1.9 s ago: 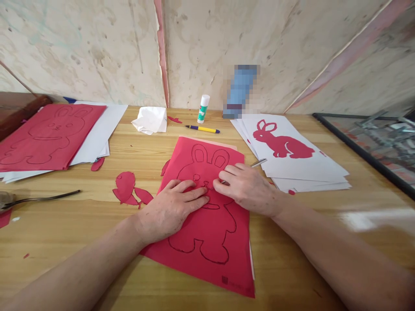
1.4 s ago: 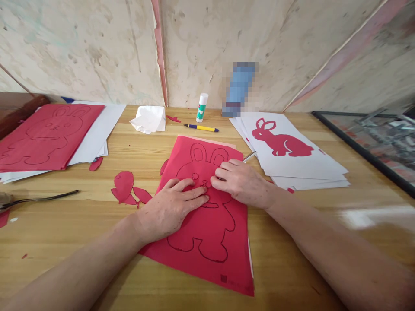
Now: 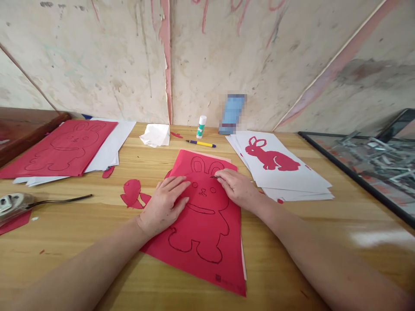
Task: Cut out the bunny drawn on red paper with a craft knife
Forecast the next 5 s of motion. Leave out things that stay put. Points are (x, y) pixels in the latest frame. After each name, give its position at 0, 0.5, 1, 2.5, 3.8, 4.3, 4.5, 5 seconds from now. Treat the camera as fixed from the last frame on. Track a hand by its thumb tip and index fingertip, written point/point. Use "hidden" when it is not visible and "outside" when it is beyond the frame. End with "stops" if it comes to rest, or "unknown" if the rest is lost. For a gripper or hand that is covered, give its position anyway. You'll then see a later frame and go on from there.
red paper sheet with bunny drawing: (198, 217) (198, 217) (199, 217) (198, 209) stops
silver craft knife: (244, 175) (249, 178) (255, 181) (223, 194) (220, 191) (214, 192) stops
left hand: (186, 197)/(193, 183) (182, 191)/(175, 171) (177, 185)/(171, 167) (176, 189)/(170, 167) (176, 188)/(174, 166) (175, 187)/(176, 166) (174, 188)/(175, 167) (172, 187)/(177, 170)
right hand: (219, 179)/(215, 180) (223, 173)/(222, 170) (221, 173)/(221, 171) (206, 206)/(205, 203) (211, 192)/(206, 191) (211, 192)/(204, 191) (209, 193)/(202, 190) (208, 192)/(202, 190)

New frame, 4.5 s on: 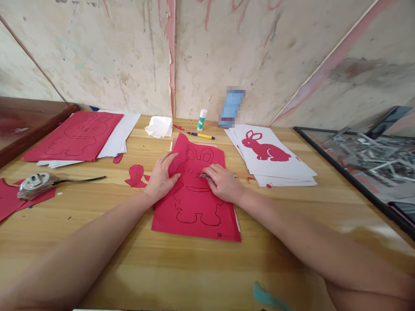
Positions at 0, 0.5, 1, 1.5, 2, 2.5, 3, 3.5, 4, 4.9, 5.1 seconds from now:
left hand: (177, 173)/(178, 154) (175, 172)/(179, 157) (175, 171)/(179, 163) (181, 176)/(187, 169) (197, 194)/(203, 188) stops
right hand: (207, 177)/(201, 175) (206, 177)/(201, 175) (207, 177)/(204, 174) (210, 175)/(206, 175) (211, 176)/(207, 179) stops

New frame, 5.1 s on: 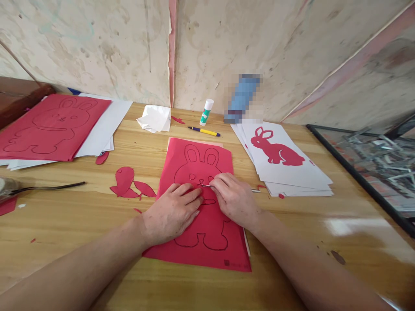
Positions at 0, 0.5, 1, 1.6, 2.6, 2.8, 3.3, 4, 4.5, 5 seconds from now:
silver craft knife: (213, 186) (212, 186) (213, 185) (211, 186) (210, 185) (210, 186) (209, 186) (251, 190) stops
right hand: (217, 186)/(211, 190) (217, 187)/(211, 191) (214, 185)/(209, 188) (208, 184)/(200, 186) (211, 184)/(208, 187) (211, 186)/(208, 188) (212, 186)/(207, 189) (214, 187)/(207, 190) (218, 188)/(211, 190) (217, 184)/(209, 187)

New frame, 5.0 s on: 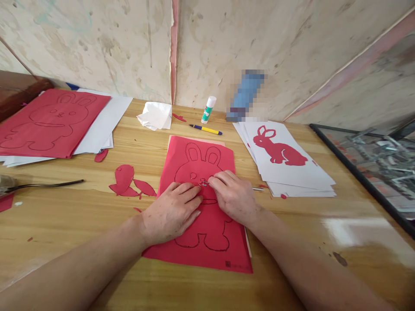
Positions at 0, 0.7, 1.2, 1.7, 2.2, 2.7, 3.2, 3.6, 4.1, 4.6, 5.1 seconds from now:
silver craft knife: (255, 189) (214, 184) (215, 181) (215, 183) (214, 182) (214, 182) (215, 182) (216, 182) (215, 183) (212, 184) (218, 182)
right hand: (219, 184)/(211, 187) (207, 183)/(205, 186) (208, 180)/(208, 184) (206, 183)/(206, 184) (207, 181)/(207, 185) (207, 181)/(207, 185) (206, 181)/(207, 185) (209, 182)/(207, 184) (208, 182)/(207, 185) (207, 183)/(205, 186) (213, 182)/(207, 185)

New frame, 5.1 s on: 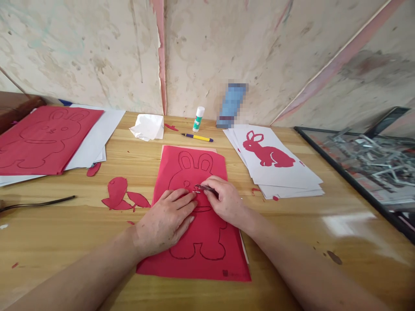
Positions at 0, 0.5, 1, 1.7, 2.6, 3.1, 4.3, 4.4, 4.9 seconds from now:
left hand: (192, 215)/(201, 206) (192, 215)/(203, 206) (192, 215)/(202, 205) (191, 216)/(201, 204) (189, 194)/(197, 190) (185, 191)/(189, 194) (195, 192)/(191, 195) (195, 192)/(193, 194) (168, 170)/(169, 173)

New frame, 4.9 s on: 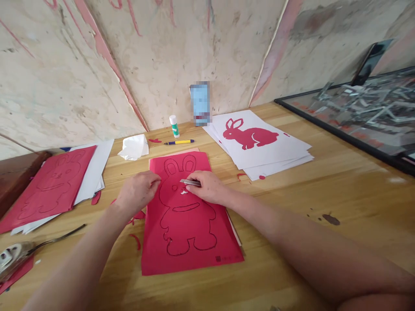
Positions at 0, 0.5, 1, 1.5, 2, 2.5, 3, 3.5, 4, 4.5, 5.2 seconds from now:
silver craft knife: (194, 182) (194, 182) (207, 205) (207, 217) (206, 217) (206, 216) (206, 216) (213, 214) (210, 214) (211, 214) (194, 183)
left hand: (155, 182)/(158, 184) (170, 202)/(180, 194) (178, 208)/(185, 198) stops
right hand: (187, 187)/(187, 188) (187, 182)/(186, 188) (190, 190)/(190, 193) (191, 193)/(189, 194) (192, 194)/(190, 193) (191, 194)/(189, 193) (191, 195)/(189, 194) (193, 193)/(193, 193) (193, 192)/(192, 192) (194, 193)/(192, 193) (192, 184)/(191, 188)

